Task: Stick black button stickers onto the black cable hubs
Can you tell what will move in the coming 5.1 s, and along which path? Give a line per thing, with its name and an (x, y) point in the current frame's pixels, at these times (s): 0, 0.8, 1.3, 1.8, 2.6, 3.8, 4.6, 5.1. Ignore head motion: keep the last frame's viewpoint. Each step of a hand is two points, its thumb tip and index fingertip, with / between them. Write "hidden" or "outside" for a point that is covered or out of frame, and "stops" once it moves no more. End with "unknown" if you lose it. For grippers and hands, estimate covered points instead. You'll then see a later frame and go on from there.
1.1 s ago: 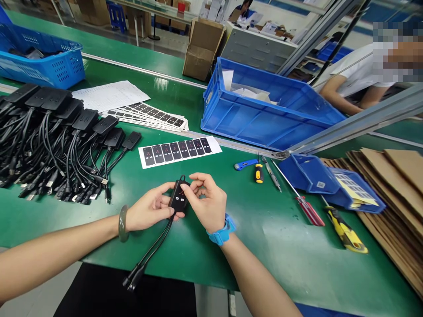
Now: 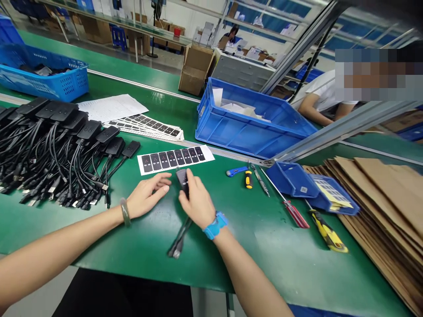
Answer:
black cable hub: (183, 181) hidden hidden hidden (234, 182) stops
black cable hub: (131, 150) (131, 150) (131, 150) (131, 147) (167, 185) (175, 197) (168, 191) (186, 193)
black button sticker: (200, 154) (200, 154) (199, 160) (202, 154) (175, 186) (173, 193) (166, 188) (186, 192)
left hand: (170, 186)/(172, 174) (162, 180)/(162, 164) (150, 173)/(159, 168) (136, 156)/(135, 149) (171, 196)/(170, 185) (179, 209)/(183, 193) (174, 194)/(170, 188) (168, 191)/(170, 177)
right hand: (183, 192)/(188, 170) (218, 150)/(215, 151) (202, 152)/(200, 152) (222, 153)/(220, 156) (198, 174)/(198, 178) (180, 185)/(183, 187) (171, 195)/(167, 176) (184, 197)/(184, 184)

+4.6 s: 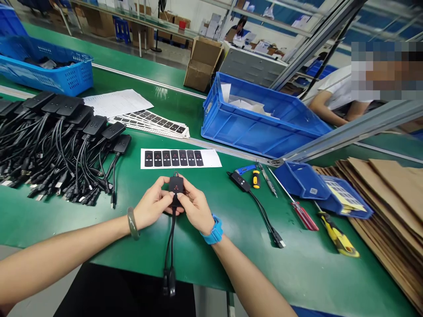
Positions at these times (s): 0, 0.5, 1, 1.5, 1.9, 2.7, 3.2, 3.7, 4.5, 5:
black cable hub: (176, 189) (193, 191) (210, 188) (226, 185) (239, 182) stops
black cable hub: (113, 130) (113, 130) (113, 130) (113, 130) (113, 130) (104, 123) (173, 181) (180, 191) (181, 193) (175, 187)
black button sticker: (176, 187) (192, 190) hidden hidden hidden hidden hidden hidden hidden hidden
black button sticker: (199, 158) (199, 158) (199, 158) (199, 158) (197, 163) (198, 171) (192, 184) (181, 192) (182, 194) (176, 187)
left hand: (181, 193)/(176, 186) (175, 189)/(176, 175) (167, 180)/(167, 165) (169, 180)/(167, 166) (169, 180)/(168, 166) (107, 133)/(99, 118) (179, 195)/(179, 181) (183, 208)/(186, 187) (185, 208)/(188, 187) (176, 186)/(179, 181)
right hand: (177, 193)/(173, 174) (190, 195)/(189, 182) (216, 168)/(212, 160) (209, 152)/(207, 151) (204, 154)/(207, 155) (217, 162)/(215, 165) (201, 170)/(202, 174) (185, 180)/(187, 180) (184, 181)/(187, 181) (168, 196)/(177, 170)

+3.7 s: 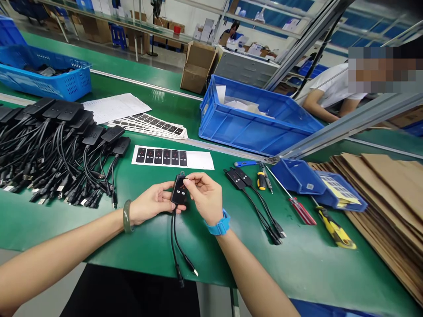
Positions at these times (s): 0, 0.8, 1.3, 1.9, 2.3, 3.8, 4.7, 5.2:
black cable hub: (180, 190) (181, 192) (175, 187) (176, 182) (226, 175) hidden (226, 180) (226, 180)
black cable hub: (113, 134) (113, 134) (113, 134) (113, 134) (113, 134) (106, 135) (178, 191) (178, 192)
black button sticker: (180, 189) (182, 192) (175, 186) (175, 182) hidden hidden hidden hidden
black button sticker: (183, 158) (183, 158) (183, 158) (183, 158) (183, 158) (199, 168) (179, 190) (179, 192)
left hand: (183, 207)/(185, 186) (185, 206)/(187, 187) (176, 186)/(179, 181) (175, 181)/(174, 177) (166, 184)/(164, 167) (130, 143)/(131, 136) (182, 206)/(184, 186) (182, 205)/(187, 186)
right hand: (185, 179)/(186, 180) (184, 180)/(187, 180) (169, 196)/(176, 171) (172, 190)/(175, 169) (219, 179)/(218, 166) (214, 163)/(214, 167) (183, 179)/(187, 181) (183, 180)/(187, 183)

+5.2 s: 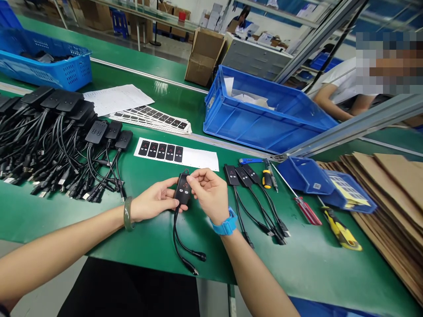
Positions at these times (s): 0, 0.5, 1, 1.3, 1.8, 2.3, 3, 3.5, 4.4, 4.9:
black cable hub: (183, 189) (183, 188) (177, 180) (176, 175) (248, 166) (252, 166) stops
black cable hub: (124, 140) (124, 140) (124, 140) (124, 140) (124, 140) (124, 140) (138, 139) (170, 172) (183, 186) (184, 186)
black button sticker: (184, 189) (183, 188) (176, 177) (177, 174) hidden hidden hidden hidden hidden hidden
black button sticker: (178, 154) (178, 154) (178, 154) (178, 154) (178, 154) (178, 154) (193, 169) (195, 178) (187, 185) (187, 185)
left hand: (186, 203)/(191, 182) (185, 201)/(188, 183) (180, 183)/(178, 176) (175, 175)/(179, 169) (162, 176)/(159, 161) (165, 177)/(161, 162) (141, 148)/(136, 132) (176, 181)/(174, 172) (186, 198)/(189, 185) (188, 197)/(189, 186)
right hand: (187, 176)/(191, 179) (185, 178)/(197, 164) (178, 184)/(174, 169) (174, 185)/(180, 161) (227, 166)/(226, 160) (189, 147)/(188, 149) (209, 163)/(208, 165) (205, 166)/(205, 170) (190, 173)/(193, 175) (190, 174)/(194, 173)

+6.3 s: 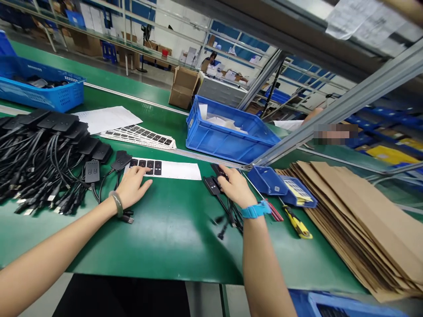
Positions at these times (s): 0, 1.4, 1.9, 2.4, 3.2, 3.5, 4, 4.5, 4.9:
black cable hub: (219, 172) (228, 186) stops
black cable hub: (92, 172) (98, 162) (117, 164) (138, 167) (173, 199) (172, 200) (172, 200) (165, 193) (163, 192)
black button sticker: (158, 167) (185, 173) (182, 175) (187, 176) (174, 197) (173, 198) (173, 200) (166, 192) (163, 190)
left hand: (150, 180)/(150, 170) (122, 163)/(108, 158) unknown
right hand: (219, 178)/(218, 167) (196, 171)/(194, 174) (193, 174)/(191, 176) (198, 174)/(196, 176) (177, 185)/(179, 188) (175, 186)/(178, 189) (175, 188)/(176, 190) (160, 202)/(170, 173) (165, 195)/(163, 177)

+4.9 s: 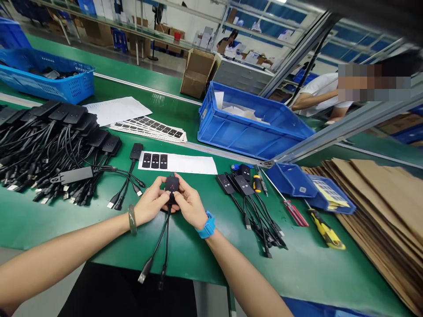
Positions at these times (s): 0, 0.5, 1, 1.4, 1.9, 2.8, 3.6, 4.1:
black cable hub: (172, 188) (190, 195) hidden hidden hidden hidden hidden hidden
black cable hub: (136, 151) (136, 151) (136, 151) (136, 151) (139, 144) (180, 187) (182, 188) (178, 189)
black button sticker: (172, 186) (188, 193) hidden hidden hidden hidden hidden hidden
black button sticker: (164, 161) (164, 161) (164, 161) (166, 159) (187, 174) (182, 186) (184, 187) (179, 188)
left hand: (176, 192)/(173, 185) (157, 180)/(160, 172) (148, 177)/(151, 174) (149, 174)/(150, 174) (140, 151)/(134, 134) (183, 201)/(185, 186) (185, 198)/(185, 192) (183, 199)/(178, 190)
right hand: (174, 191)/(172, 172) (193, 198)/(188, 185) (183, 165)/(178, 158) (180, 153)/(178, 154) (197, 173)/(197, 174) (189, 176)/(190, 178) (189, 178)/(191, 181) (179, 184)/(189, 168)

